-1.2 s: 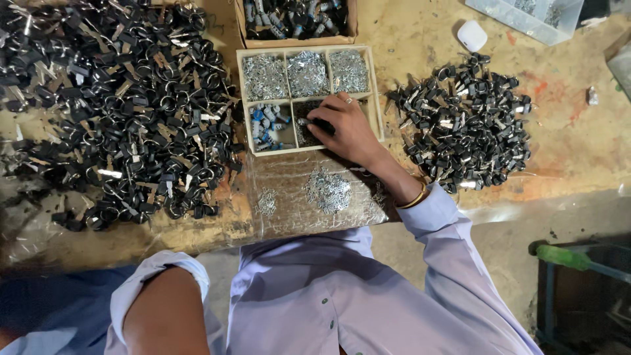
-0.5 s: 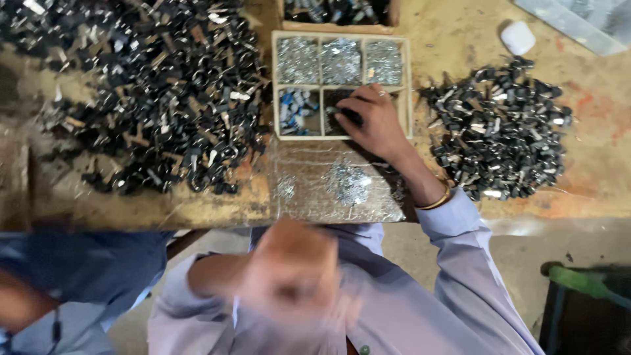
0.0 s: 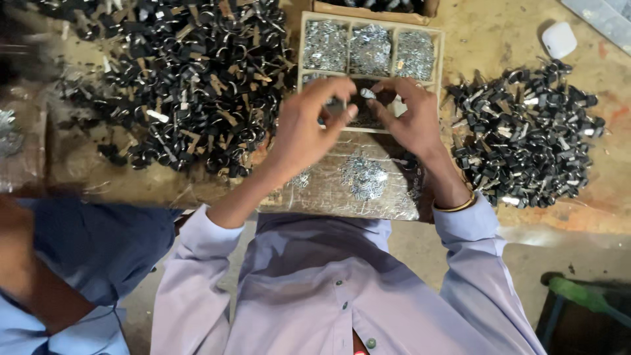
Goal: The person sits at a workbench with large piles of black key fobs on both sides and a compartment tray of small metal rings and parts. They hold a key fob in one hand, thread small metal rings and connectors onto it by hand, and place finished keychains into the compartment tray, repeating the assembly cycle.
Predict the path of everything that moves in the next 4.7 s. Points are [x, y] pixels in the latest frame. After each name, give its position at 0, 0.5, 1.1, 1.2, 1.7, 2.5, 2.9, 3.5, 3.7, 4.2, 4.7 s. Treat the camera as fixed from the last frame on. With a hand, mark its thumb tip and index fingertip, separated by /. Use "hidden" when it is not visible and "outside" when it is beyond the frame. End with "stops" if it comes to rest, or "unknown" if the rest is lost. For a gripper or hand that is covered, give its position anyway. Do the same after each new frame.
left hand: [359, 114]/[358, 101] [362, 104]/[363, 85] [358, 102]/[361, 84] [359, 103]/[360, 86] [357, 104]/[357, 89] [357, 103]/[358, 89] [358, 104]/[357, 92] [357, 102]/[359, 87] [358, 103]/[360, 87] [358, 105]/[356, 93] [358, 106]/[356, 95]
right hand: [372, 105]/[377, 91] [374, 107]/[379, 84] [376, 92]/[377, 82] [372, 96]/[370, 88] [372, 100]/[368, 87] [370, 91]/[374, 88] [365, 97]/[363, 90] [381, 80]/[386, 78] [375, 87]/[379, 86] [367, 95]/[370, 88] [371, 95]/[370, 88]

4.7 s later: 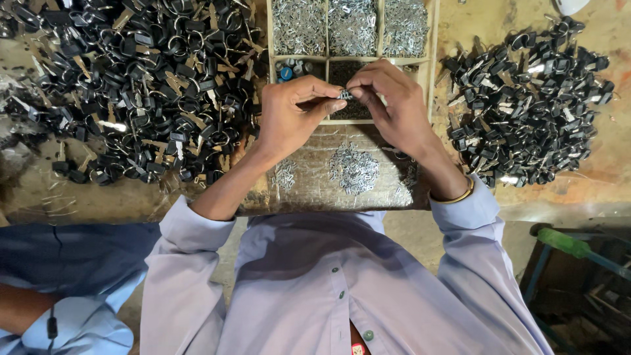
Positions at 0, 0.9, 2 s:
right hand: [355, 90]/[353, 83] [370, 81]/[368, 75] [358, 91]/[354, 81]

